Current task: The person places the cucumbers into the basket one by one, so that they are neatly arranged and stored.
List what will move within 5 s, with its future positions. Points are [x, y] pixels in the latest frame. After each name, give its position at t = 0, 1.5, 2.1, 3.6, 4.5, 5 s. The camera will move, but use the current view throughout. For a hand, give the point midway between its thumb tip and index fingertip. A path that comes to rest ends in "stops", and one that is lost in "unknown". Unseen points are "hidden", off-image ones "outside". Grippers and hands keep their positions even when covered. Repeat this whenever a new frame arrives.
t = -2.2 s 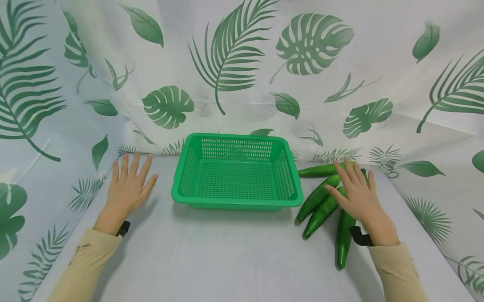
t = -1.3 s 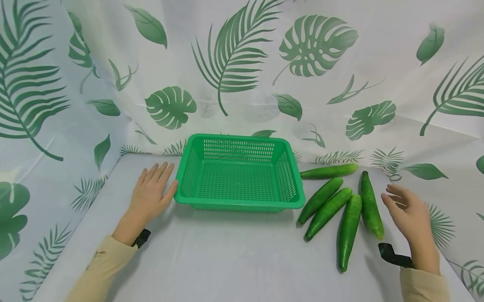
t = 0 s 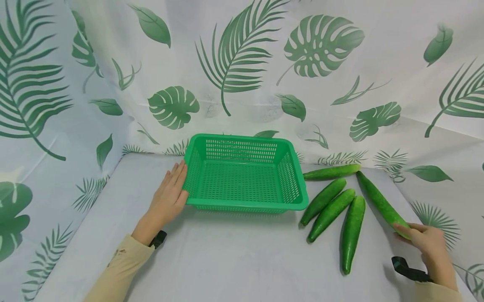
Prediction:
green cucumber: [382, 204] [324, 138] [262, 138] [240, 160] [242, 167] [242, 167]
right hand: [407, 222] [357, 155] [300, 143] [273, 155] [300, 141] [374, 152]

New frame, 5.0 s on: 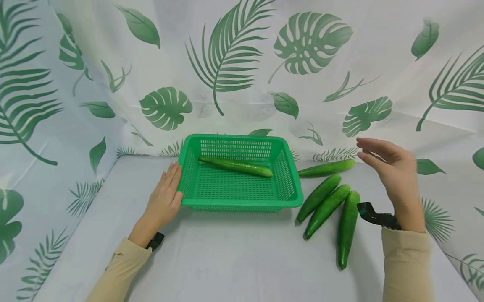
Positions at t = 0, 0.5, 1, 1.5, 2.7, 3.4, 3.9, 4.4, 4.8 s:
green cucumber: [347, 228] [347, 228] [347, 228] [343, 234] [342, 223] [348, 201] [327, 180] [297, 162] [267, 147]
right hand: [366, 148] [374, 181] [363, 203] [363, 213] [374, 217] [384, 201] [364, 184] [334, 166] [303, 149]

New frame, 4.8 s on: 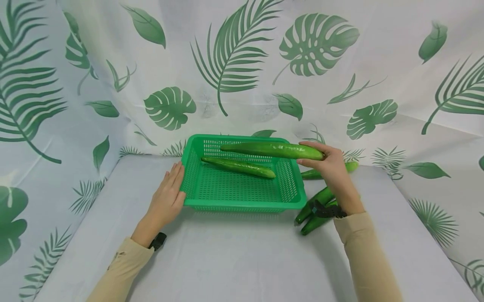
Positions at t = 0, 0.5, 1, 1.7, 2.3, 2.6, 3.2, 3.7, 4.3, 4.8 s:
green cucumber: [272, 149] [239, 157] [237, 167] [236, 169] [240, 180] stops
green cucumber: [319, 220] [319, 220] [319, 220] [319, 220] [319, 220] [319, 220] [319, 220] [319, 220] [331, 211] [330, 214]
right hand: [307, 151] [270, 153] [266, 164] [269, 164] [281, 151] [301, 143] [368, 160] [366, 180] [356, 194] [355, 207]

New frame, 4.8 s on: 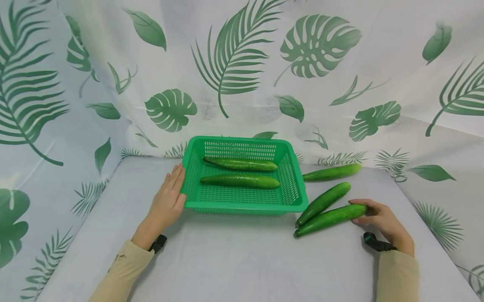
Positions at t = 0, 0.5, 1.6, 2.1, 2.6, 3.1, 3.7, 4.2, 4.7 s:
green cucumber: [330, 219] [332, 219] [349, 216] [344, 185] [313, 147] [272, 130] [241, 151] [238, 163] [237, 167]
right hand: [358, 210] [362, 213] [387, 210] [386, 186] [356, 154] [311, 133] [272, 147] [266, 157] [269, 162]

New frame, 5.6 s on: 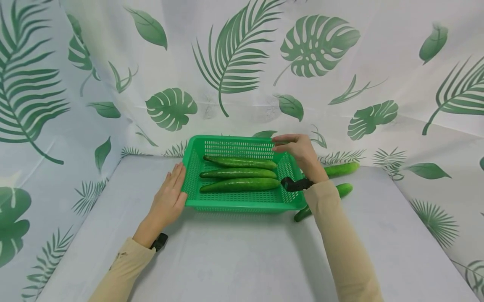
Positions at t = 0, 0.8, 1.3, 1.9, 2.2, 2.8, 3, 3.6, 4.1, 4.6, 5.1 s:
green cucumber: [310, 211] [310, 211] [310, 211] [310, 211] [322, 197] [321, 199] [323, 200] [325, 203] [335, 204] [351, 200] [361, 185]
right hand: [282, 145] [350, 132] [366, 162] [356, 177] [350, 179] [349, 188] [349, 194] [349, 202] [365, 203] [382, 202] [397, 191]

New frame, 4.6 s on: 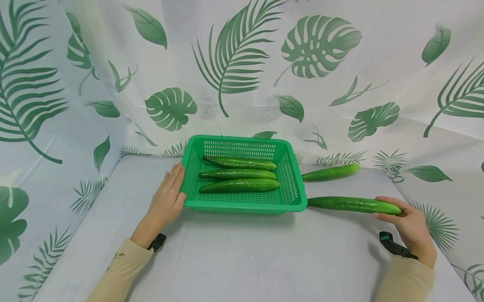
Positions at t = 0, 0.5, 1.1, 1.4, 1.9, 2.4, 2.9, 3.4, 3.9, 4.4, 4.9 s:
green cucumber: [352, 205] [363, 189] [362, 161] [343, 148] [296, 142] [252, 157] [243, 181] [241, 188] [238, 192] stops
right hand: [382, 204] [397, 194] [397, 173] [380, 161] [334, 149] [289, 157] [270, 178] [270, 183] stops

